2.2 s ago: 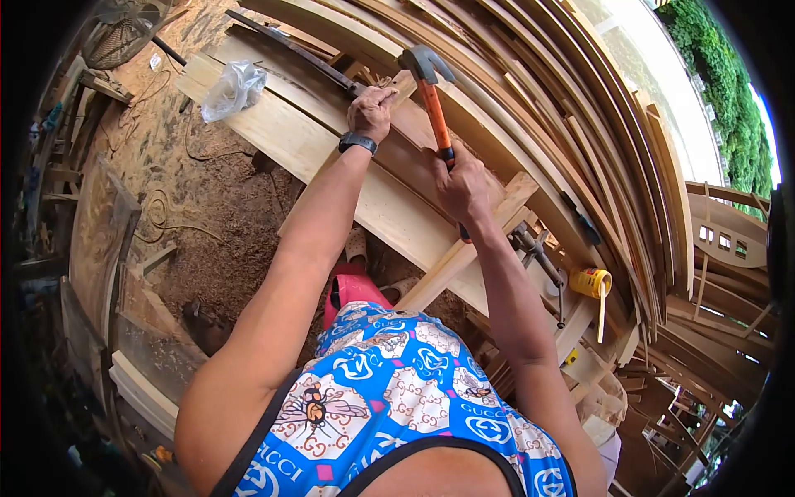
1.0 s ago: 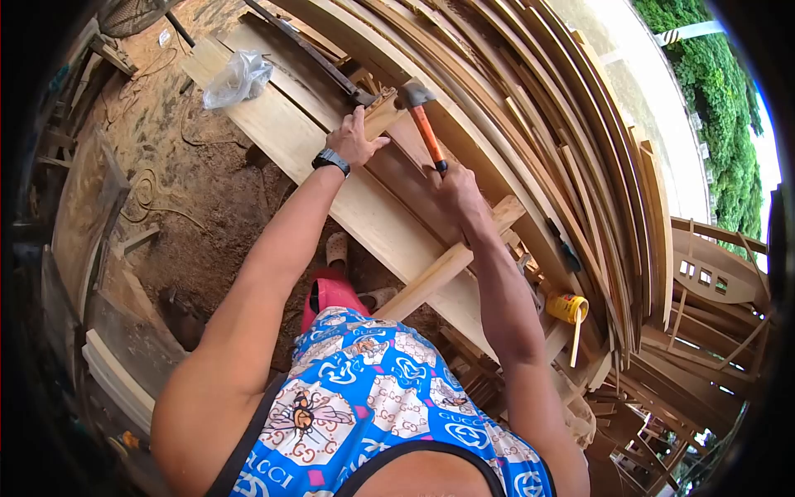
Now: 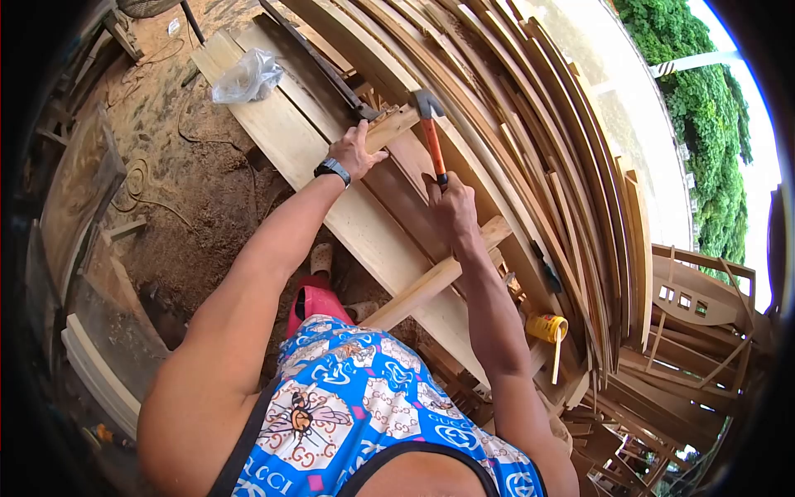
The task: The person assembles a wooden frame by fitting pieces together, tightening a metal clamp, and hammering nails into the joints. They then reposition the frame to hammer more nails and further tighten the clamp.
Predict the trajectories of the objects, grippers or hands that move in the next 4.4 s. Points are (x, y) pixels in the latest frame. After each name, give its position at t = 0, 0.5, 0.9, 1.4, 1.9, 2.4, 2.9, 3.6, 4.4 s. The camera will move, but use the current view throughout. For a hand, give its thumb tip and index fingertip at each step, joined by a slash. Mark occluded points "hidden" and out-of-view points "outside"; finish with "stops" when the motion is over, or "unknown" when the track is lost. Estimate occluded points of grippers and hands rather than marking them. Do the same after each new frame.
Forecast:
claw hammer with orange handle: (434, 147) (455, 153) (434, 167) (433, 246) (414, 280) (450, 196) (433, 208) (422, 169) (417, 172)
left hand: (385, 151)/(364, 119) (384, 149)/(364, 117) (384, 151)/(363, 118) (313, 91)/(307, 81) (288, 59)/(284, 53) (384, 114)/(385, 112) (389, 125)/(385, 125) stops
right hand: (429, 174)/(439, 186) (429, 177)/(436, 185) (418, 183)/(426, 191) (420, 268)/(429, 276) (402, 304)/(410, 312) (422, 244)/(431, 227) (415, 258)/(426, 265) (410, 209)/(424, 216) (408, 204)/(420, 215)

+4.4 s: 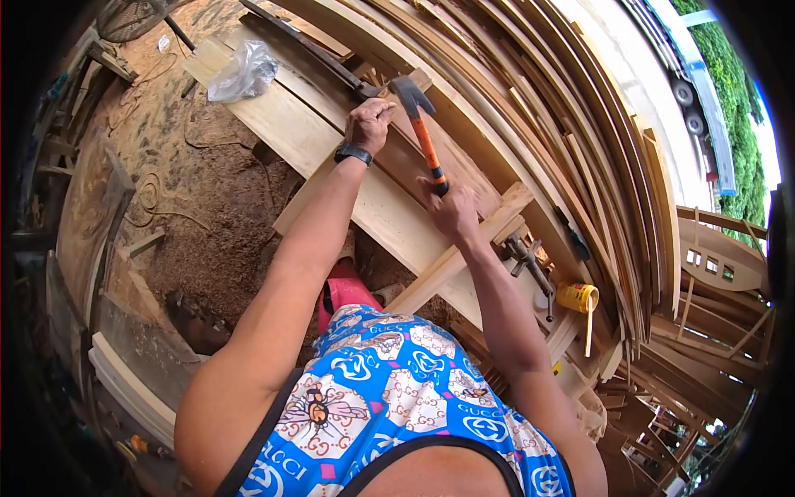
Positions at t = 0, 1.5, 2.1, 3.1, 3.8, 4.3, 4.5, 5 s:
claw hammer with orange handle: (425, 143) (438, 134) (424, 144) (447, 268) (442, 284) (472, 280) (492, 298) (500, 287)
small metal nail: hidden hidden hidden hidden hidden (455, 174) (499, 197) (489, 185)
left hand: (394, 104)/(391, 101) (376, 131)/(359, 112) (379, 133)/(364, 114) (252, 83)/(248, 81) (234, 75)/(231, 72) (457, 158)/(460, 162) (503, 190)/(505, 192) (496, 181)/(495, 180)
right hand: (419, 177)/(434, 188) (416, 172)/(435, 184) (432, 184)/(448, 196) (433, 294)/(443, 306) (443, 313)/(452, 322) (460, 309)/(464, 316) (476, 322)/(478, 330) (480, 314)/(480, 325)

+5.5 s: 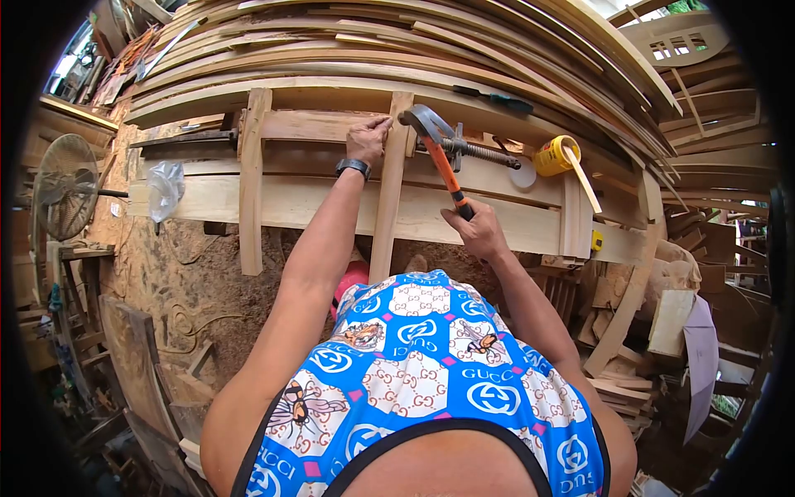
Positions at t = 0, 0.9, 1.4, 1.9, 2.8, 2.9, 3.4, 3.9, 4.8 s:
claw hammer with orange handle: (443, 168) (423, 142) (420, 141) (412, 146) (418, 143) (425, 131) (436, 127) (439, 171) (444, 215)
left hand: (391, 117)/(392, 117) (386, 124)/(386, 121) (381, 154)/(377, 169) (380, 155)/(377, 172) (382, 155)/(377, 172) (381, 157)/(376, 171) (384, 155)/(378, 170) (386, 155)/(377, 172) (352, 188)/(354, 174)
right hand: (445, 210)/(460, 219) (428, 185)/(449, 194) (428, 183)/(448, 194) (421, 187)/(440, 201) (425, 186)/(442, 195) (418, 174)/(435, 183) (425, 166)/(437, 176) (444, 212)/(457, 217) (446, 252)/(463, 261)

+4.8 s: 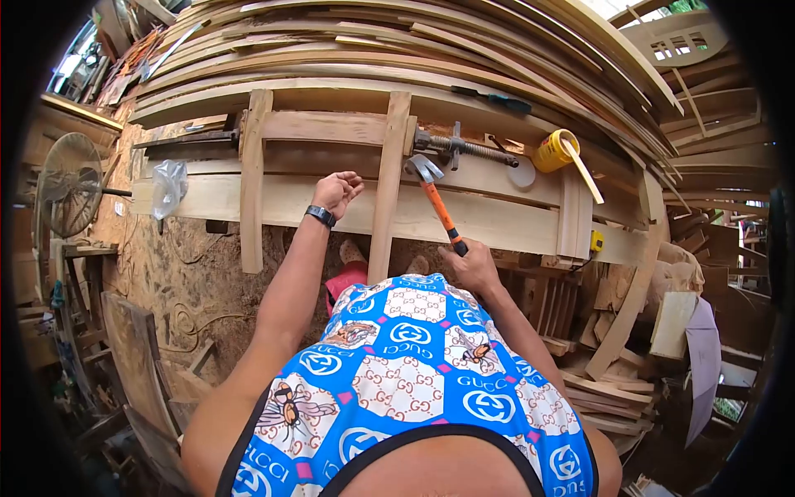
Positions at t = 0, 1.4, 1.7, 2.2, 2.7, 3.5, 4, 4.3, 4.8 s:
claw hammer with orange handle: (441, 211) (453, 200) (453, 200) (439, 179) (425, 164) (476, 160) (470, 170) (430, 159) (435, 168)
small metal nail: (358, 183) (387, 132) (382, 132) (382, 134) (388, 136) hidden hidden hidden hidden
left hand: (350, 185)/(353, 172) (386, 129)/(387, 128) (382, 128)/(384, 127) (384, 129)/(385, 129) (390, 132)/(389, 126) (403, 165)/(379, 150) (402, 181)/(381, 164) stops
right hand: (442, 248)/(460, 257) (450, 242)/(464, 254) (449, 242)/(463, 254) (440, 223)/(453, 234) (427, 201)/(447, 211) (434, 197)/(446, 207) (421, 196)/(433, 192) (428, 196)/(448, 208) (420, 199)/(435, 207)

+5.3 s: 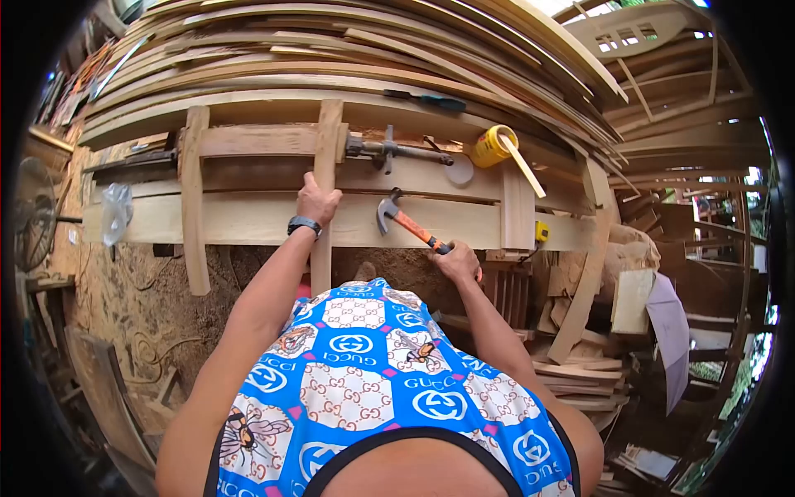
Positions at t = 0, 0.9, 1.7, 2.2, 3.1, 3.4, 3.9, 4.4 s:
claw hammer with orange handle: (416, 230) (432, 222) stops
right hand: (434, 251)/(445, 252) (450, 152)/(439, 158) (467, 183)/(462, 189) (471, 182)/(472, 191) (443, 177)/(451, 178) (453, 150)/(456, 152) (438, 157)/(448, 161) (452, 136)/(449, 143)

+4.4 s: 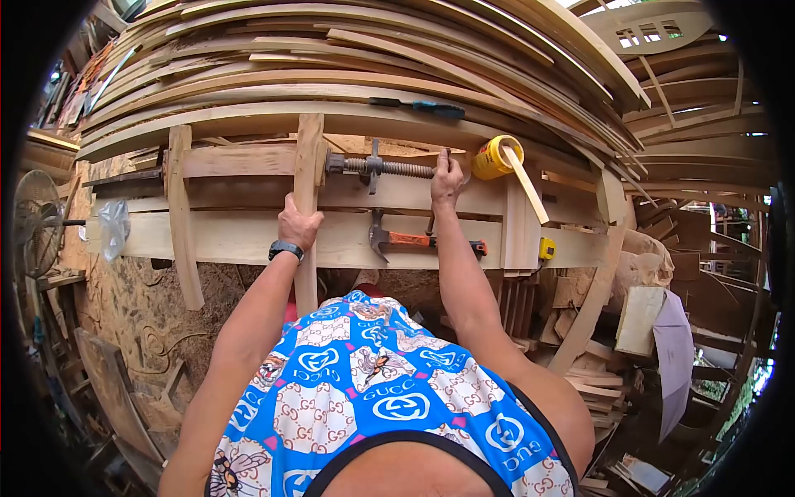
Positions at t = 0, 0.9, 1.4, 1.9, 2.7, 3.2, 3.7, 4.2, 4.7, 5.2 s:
small wooden block: (320, 163) (320, 163) (320, 163) (320, 163) (322, 159) (329, 139) (397, 231) (518, 232) (530, 254) (530, 254)
small wooden block: (166, 171) (166, 171) (166, 171) (166, 171) (166, 171) (158, 160) (404, 236) (531, 238) (520, 235) (520, 235)
left hand: (318, 208)/(299, 191) (317, 208)/(297, 192) (316, 212)/(303, 207) (317, 218)/(305, 210) (221, 182)/(214, 176) (158, 164)/(157, 171) (389, 265)/(387, 249) (335, 231)/(315, 198) (315, 233)/(290, 192) (314, 233)/(287, 193)
right hand: (444, 148)/(442, 154) (423, 250)/(434, 230) (374, 257)/(389, 223) (375, 252)/(391, 222) (316, 170)/(318, 180) (330, 158)/(329, 163) (399, 256)/(396, 249) (515, 239)/(525, 241) (434, 192)/(438, 182) (442, 169)/(438, 160)

